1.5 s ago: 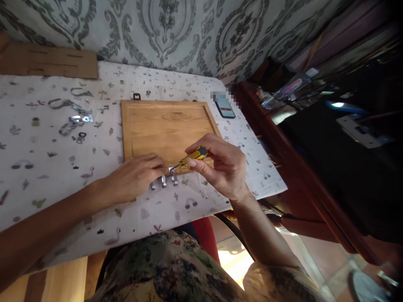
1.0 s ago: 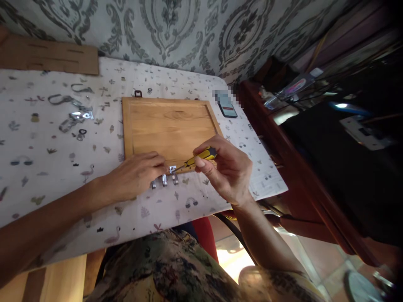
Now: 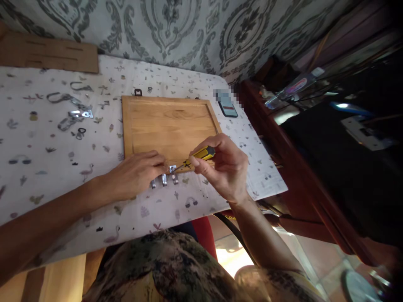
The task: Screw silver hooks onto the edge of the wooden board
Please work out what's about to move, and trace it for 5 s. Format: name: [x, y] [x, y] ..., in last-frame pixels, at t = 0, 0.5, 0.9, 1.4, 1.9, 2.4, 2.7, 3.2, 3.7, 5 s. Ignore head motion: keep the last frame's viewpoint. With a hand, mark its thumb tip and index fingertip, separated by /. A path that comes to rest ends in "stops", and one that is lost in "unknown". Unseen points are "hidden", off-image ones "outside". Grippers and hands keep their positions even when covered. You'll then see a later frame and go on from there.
yellow and black screwdriver: [195, 159] [196, 161] [194, 162] [203, 162] [199, 157] [195, 160] [195, 158] [195, 159] [197, 157] [196, 162]
right hand: [183, 160]/[198, 158] [186, 164]/[190, 161] [192, 165]/[187, 156] [201, 158]/[206, 157] [195, 153]/[202, 155] [188, 166]/[193, 161] [185, 163]/[192, 161] [190, 164]/[186, 153] [191, 160]/[189, 144] [185, 162]/[192, 160]

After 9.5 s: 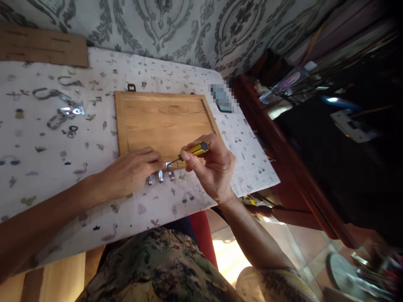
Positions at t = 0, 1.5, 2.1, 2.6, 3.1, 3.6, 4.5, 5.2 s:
yellow and black screwdriver: [189, 154] [197, 161] [187, 164] [190, 162] [190, 162] [191, 161] [202, 157] [197, 157]
right hand: [176, 153]/[188, 156] [194, 159]/[196, 157] [188, 171]/[182, 157] [184, 164]/[191, 161] [185, 163]/[193, 161] [186, 161]/[192, 161] [200, 153]/[207, 152] [196, 154]/[199, 149]

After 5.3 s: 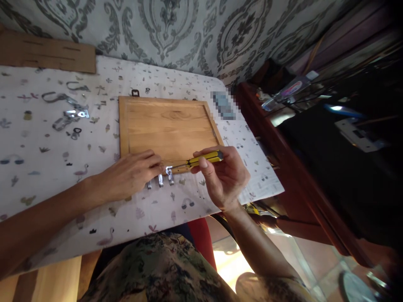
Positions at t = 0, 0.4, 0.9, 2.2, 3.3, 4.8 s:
yellow and black screwdriver: [197, 161] [194, 160] [188, 158] [195, 163] [191, 164] [199, 159]
right hand: [196, 159]/[198, 154] [190, 160]/[194, 155] [179, 160]/[183, 152] [189, 160]/[193, 160] [178, 164]/[183, 166] [190, 159]/[191, 161]

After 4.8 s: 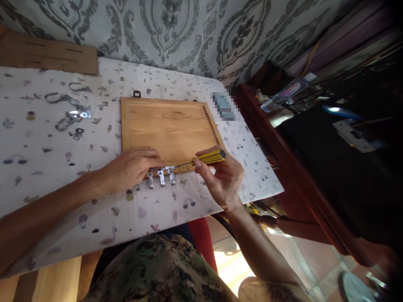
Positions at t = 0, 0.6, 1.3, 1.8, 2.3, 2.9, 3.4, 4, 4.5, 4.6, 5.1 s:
yellow and black screwdriver: [201, 159] [198, 159] [197, 160] [189, 156] [190, 154] [196, 160] [193, 163] [193, 165] [208, 172] [208, 179] [194, 195]
right hand: [192, 159]/[194, 161] [189, 159]/[190, 160] [186, 160]/[188, 164] [177, 162]/[178, 156] [174, 151]/[186, 161] [185, 159]/[187, 165] [179, 160]/[186, 166] [177, 158]/[195, 173] [203, 157]/[207, 173] [203, 161]/[201, 178] [187, 178]/[177, 191]

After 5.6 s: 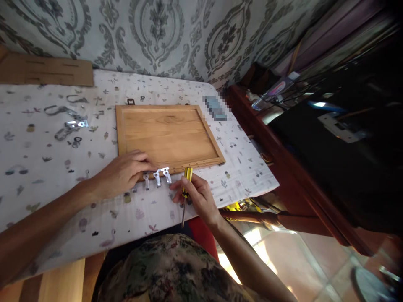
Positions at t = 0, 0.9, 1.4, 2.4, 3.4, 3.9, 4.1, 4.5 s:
yellow and black screwdriver: [186, 191] [194, 193] [206, 198] [192, 146] [186, 148] stops
right hand: [180, 176]/[173, 188] [191, 176]/[185, 189] [207, 178]/[196, 193] [189, 123]/[184, 138] [181, 127]/[179, 142] stops

